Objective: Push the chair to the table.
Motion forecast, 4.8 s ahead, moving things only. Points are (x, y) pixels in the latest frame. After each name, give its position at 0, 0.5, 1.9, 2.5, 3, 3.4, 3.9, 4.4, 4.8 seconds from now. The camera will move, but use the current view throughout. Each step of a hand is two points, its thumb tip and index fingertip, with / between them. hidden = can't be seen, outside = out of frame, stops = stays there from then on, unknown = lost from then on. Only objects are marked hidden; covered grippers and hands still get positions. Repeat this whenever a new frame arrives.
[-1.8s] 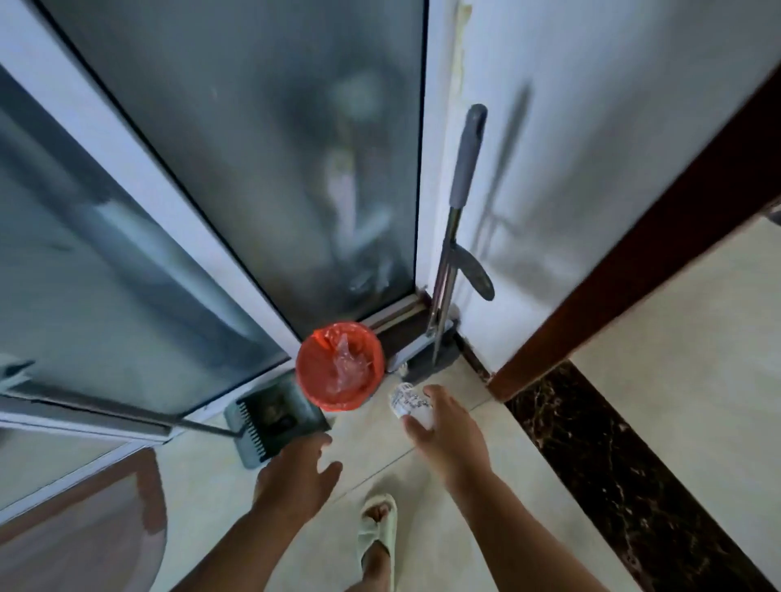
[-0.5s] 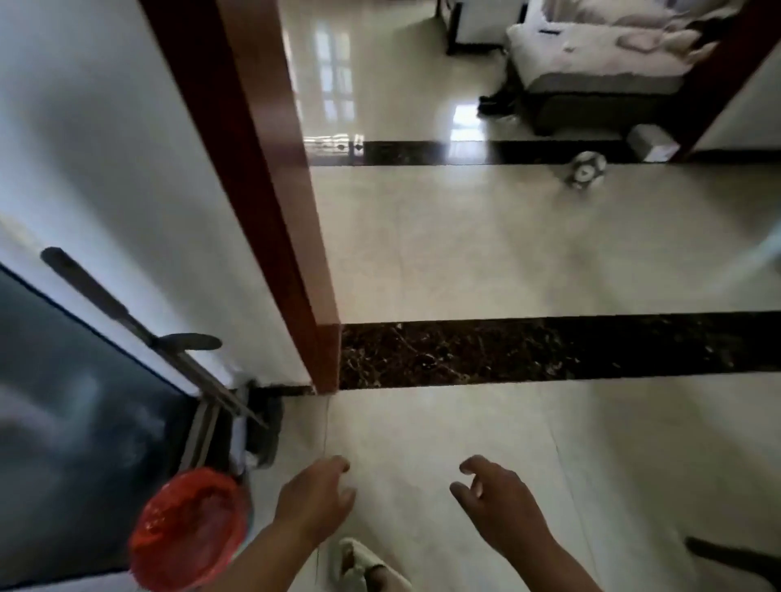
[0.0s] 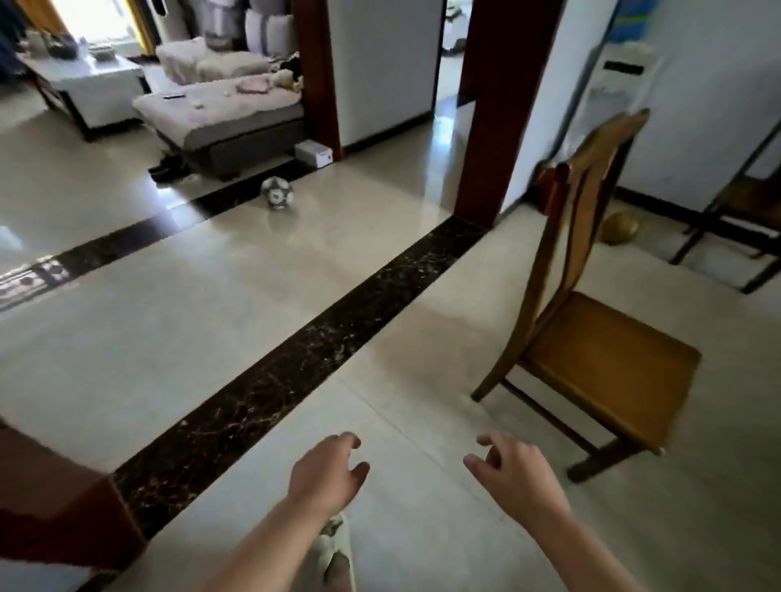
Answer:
wooden dining chair: (586, 330) (586, 330) (582, 336) (602, 346) (673, 367) (723, 388) (724, 391) (778, 404) outside
left hand: (371, 454)/(361, 431) (486, 270)/(488, 256) (600, 107)/(629, 127) (620, 150)/(646, 138) (729, 166)/(754, 153) outside outside outside outside
right hand: (462, 450)/(472, 434) (543, 275)/(556, 270) (571, 136)/(588, 138) (597, 152)/(608, 158) (729, 182)/(748, 189) outside outside outside outside

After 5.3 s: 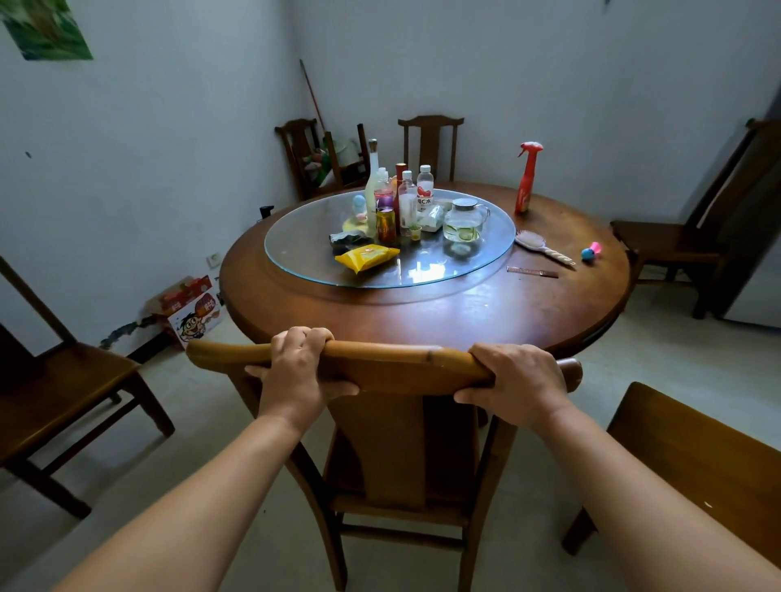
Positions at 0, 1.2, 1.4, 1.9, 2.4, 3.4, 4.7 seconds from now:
wooden dining chair: (393, 446) (368, 414) stops
wooden dining chair: (696, 470) (696, 470) (696, 470) (696, 470) outside outside outside
left hand: (357, 387)/(334, 345) outside outside outside outside outside outside
right hand: (452, 387)/(475, 361) outside unknown

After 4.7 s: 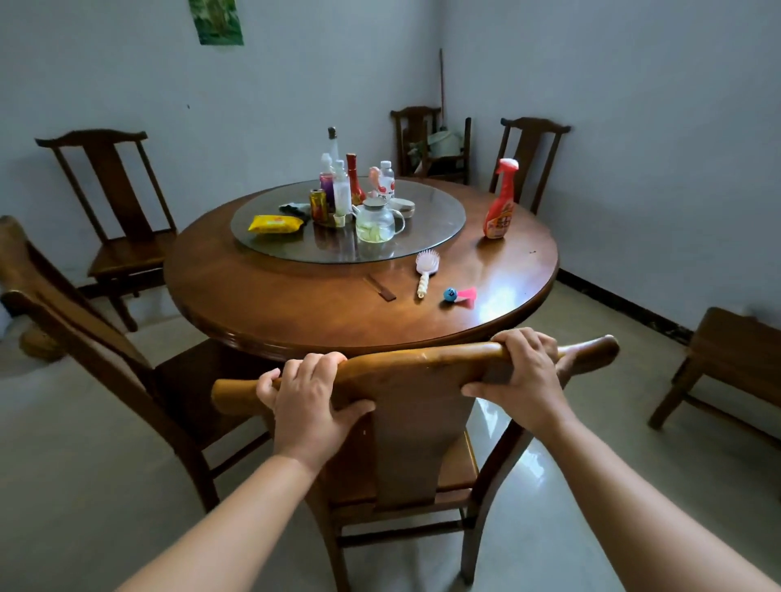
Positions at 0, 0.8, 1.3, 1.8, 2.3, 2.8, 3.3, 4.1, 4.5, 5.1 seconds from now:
wooden dining chair: (409, 446) (412, 443) (467, 413) stops
wooden dining chair: (736, 360) (736, 360) (736, 360) (736, 360) (736, 360) outside outside outside outside outside
left hand: (377, 392)/(344, 366) (524, 352)/(487, 301) outside/(751, 328) outside outside outside outside outside outside outside
right hand: (459, 384)/(485, 343) (567, 376)/(558, 322) outside outside outside outside outside outside outside outside

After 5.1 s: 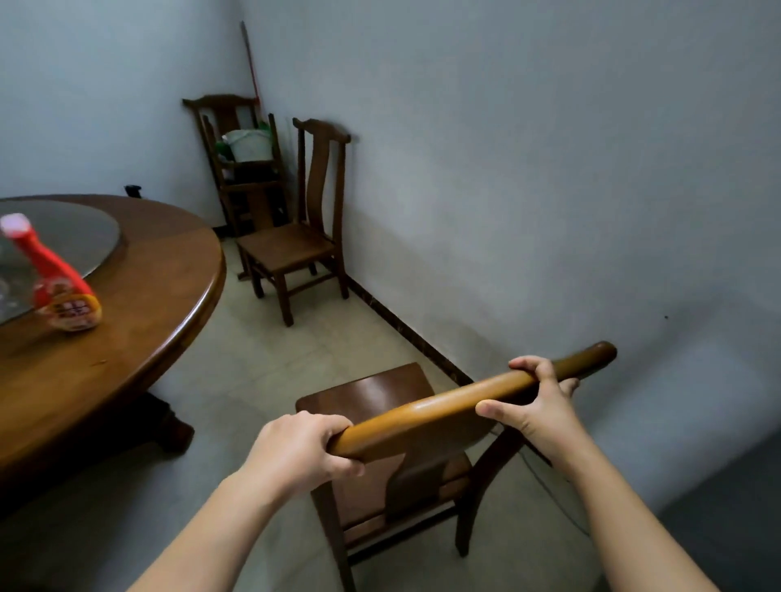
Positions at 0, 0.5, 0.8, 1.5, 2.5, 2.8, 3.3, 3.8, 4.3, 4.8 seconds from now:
wooden dining chair: (409, 464) (326, 486) (287, 530) (170, 510) (163, 396) (176, 361) (227, 299) (227, 299) hidden hidden
wooden dining chair: (299, 232) (299, 232) (299, 232) (299, 232) (299, 232) (299, 232) (299, 232) (299, 232) (299, 232) (314, 223)
left hand: (368, 461)/(357, 437) (266, 539)/(260, 503) (214, 583)/(208, 533) (11, 553)/outside (64, 405)/(17, 416) (128, 323)/(101, 342) (266, 233)/(260, 237) (326, 212)/(320, 217) (314, 167)/(309, 168) (331, 141)/(327, 137)
right hand: (473, 411)/(502, 365) (360, 425)/(375, 363) (328, 460)/(346, 392) (151, 408)/(192, 355) (149, 317)/(174, 295) (179, 302)/(189, 295) (303, 231)/(299, 230) (362, 205)/(365, 206) (340, 157)/(342, 157) (341, 129)/(344, 127)

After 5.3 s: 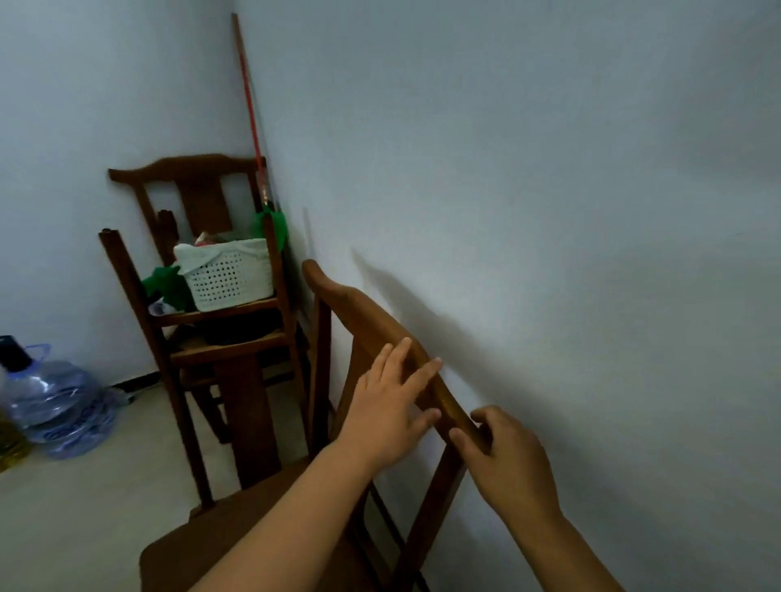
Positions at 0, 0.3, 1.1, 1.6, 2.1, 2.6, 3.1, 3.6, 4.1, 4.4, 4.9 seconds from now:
wooden dining chair: (354, 488) (362, 476) (304, 522) (271, 550) (285, 551) outside outside outside outside outside outside
left hand: (440, 404)/(442, 351) (444, 389)/(454, 375) (403, 474)/(394, 473) (346, 531)/(353, 444) (345, 526)/(296, 418) outside/(263, 507) outside unknown
right hand: (451, 421)/(465, 406) (441, 420)/(460, 423) (347, 559)/(383, 549) (367, 547)/(390, 508) (332, 437)/(316, 379) (295, 510)/(264, 399) outside outside unknown

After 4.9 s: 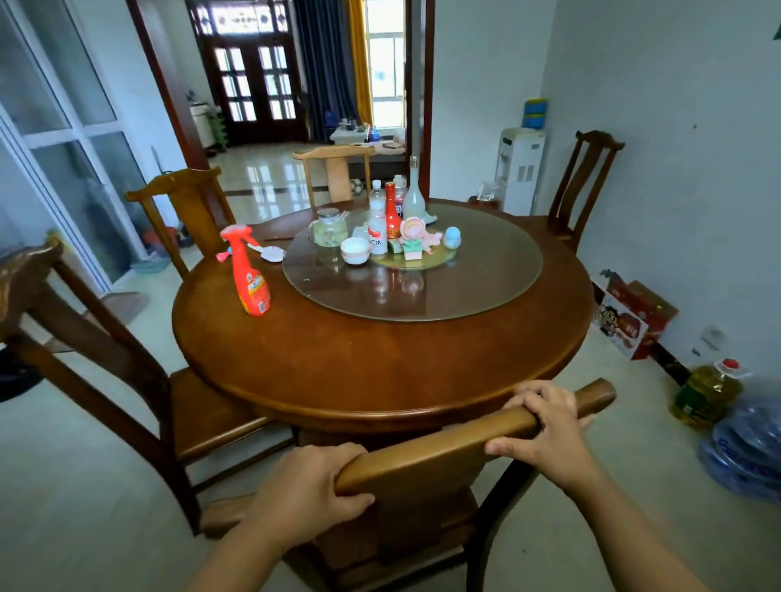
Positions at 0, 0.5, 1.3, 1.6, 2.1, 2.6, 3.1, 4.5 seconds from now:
wooden dining chair: (409, 513) (433, 492) (583, 360) hidden hidden hidden hidden hidden
left hand: (381, 499)/(387, 472) (402, 463)/(392, 447) (657, 293)/(629, 286) (747, 269)/(731, 261) (656, 270)/(646, 270) (679, 222)/(669, 222) (638, 182)/(627, 179) (615, 136)/(607, 129)
right hand: (484, 446)/(498, 418) (478, 435)/(496, 414) (670, 319)/(670, 319) (759, 298)/(758, 295) (700, 269)/(699, 270) (701, 228)/(701, 227) (663, 183)/(660, 180) (611, 141)/(617, 138)

